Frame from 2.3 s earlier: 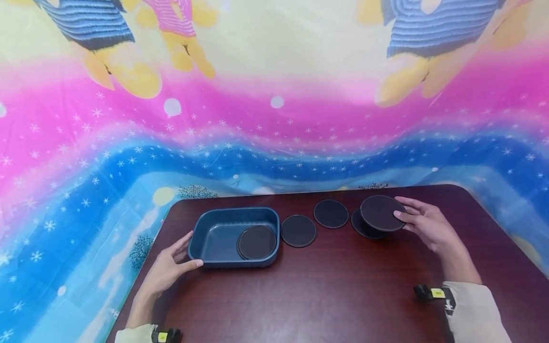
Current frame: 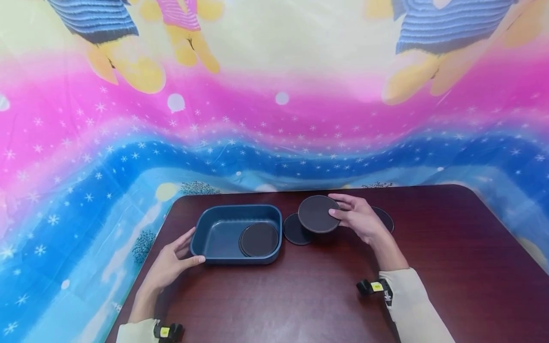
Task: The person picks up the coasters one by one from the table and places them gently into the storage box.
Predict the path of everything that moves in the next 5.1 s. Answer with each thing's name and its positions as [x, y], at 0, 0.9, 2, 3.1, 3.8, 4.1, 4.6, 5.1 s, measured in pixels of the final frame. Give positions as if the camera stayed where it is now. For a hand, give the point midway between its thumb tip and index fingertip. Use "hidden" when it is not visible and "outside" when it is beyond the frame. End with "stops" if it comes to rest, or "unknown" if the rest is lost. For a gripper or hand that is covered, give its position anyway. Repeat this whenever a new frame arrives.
round dark coaster: [319, 214] [301, 216] [283, 218] [267, 226] [262, 231] [260, 231] stops
right hand: [333, 203] [314, 205] [296, 209] [279, 214] [273, 219] [270, 219] [267, 220] [266, 222]

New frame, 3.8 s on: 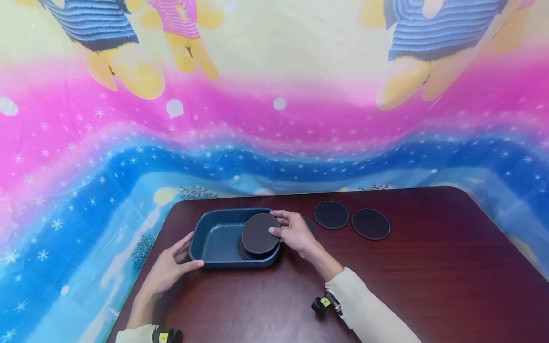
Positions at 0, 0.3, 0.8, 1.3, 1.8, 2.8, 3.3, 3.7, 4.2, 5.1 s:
right hand: [271, 222] [268, 222] [265, 223] [265, 224] [261, 225] [314, 212] [345, 210] [365, 211] [374, 213] [379, 215]

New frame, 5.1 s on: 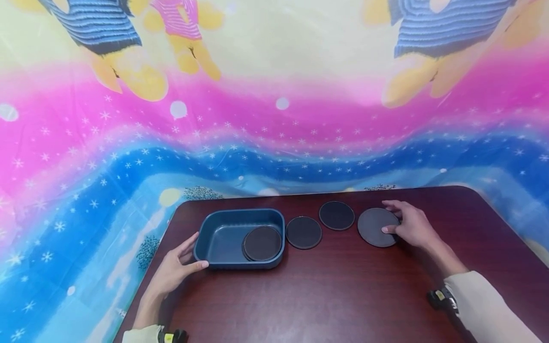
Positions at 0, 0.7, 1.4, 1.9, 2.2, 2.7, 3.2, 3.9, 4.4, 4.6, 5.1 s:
round dark coaster: [378, 227] [382, 231] [381, 228] [381, 225] [379, 226] [377, 227] [375, 225] [367, 223] [358, 223] [356, 223] [349, 223]
right hand: [386, 216] [392, 220] [395, 218] [396, 217] [393, 217] [392, 218] [389, 217] [381, 214] [373, 215] [371, 214] [364, 213]

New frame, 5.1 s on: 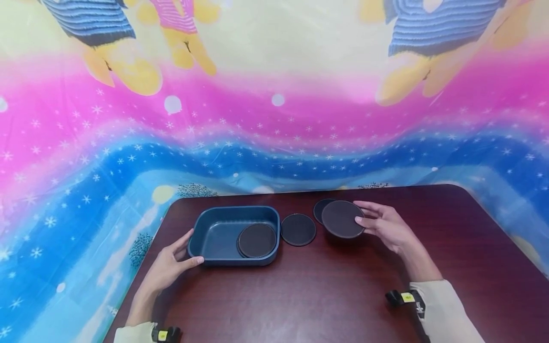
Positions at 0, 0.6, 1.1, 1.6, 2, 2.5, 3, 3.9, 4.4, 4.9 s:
round dark coaster: [343, 219] [334, 219] [327, 218] [321, 219] [319, 218] [313, 220] [303, 221] [280, 225] [272, 229] [266, 230]
right hand: [358, 210] [348, 210] [341, 209] [335, 209] [333, 209] [328, 211] [317, 211] [295, 216] [285, 219] [278, 221]

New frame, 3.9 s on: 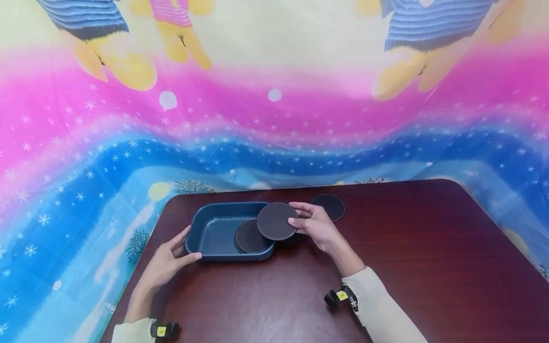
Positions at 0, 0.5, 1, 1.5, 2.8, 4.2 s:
round dark coaster: [277, 221] [269, 224] [263, 226] [259, 227] [252, 231] [254, 237]
right hand: [292, 212] [282, 215] [275, 217] [270, 217] [261, 219] [282, 206]

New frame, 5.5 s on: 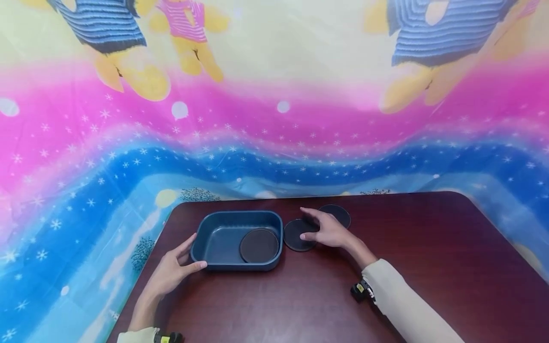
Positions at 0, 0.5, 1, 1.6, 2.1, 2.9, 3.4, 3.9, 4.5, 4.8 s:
round dark coaster: [301, 234] [301, 234] [301, 234] [300, 235] [301, 234] [308, 235] [323, 230] [326, 227] stops
right hand: [304, 222] [305, 222] [304, 226] [304, 229] [307, 226] [318, 224] [337, 221] stops

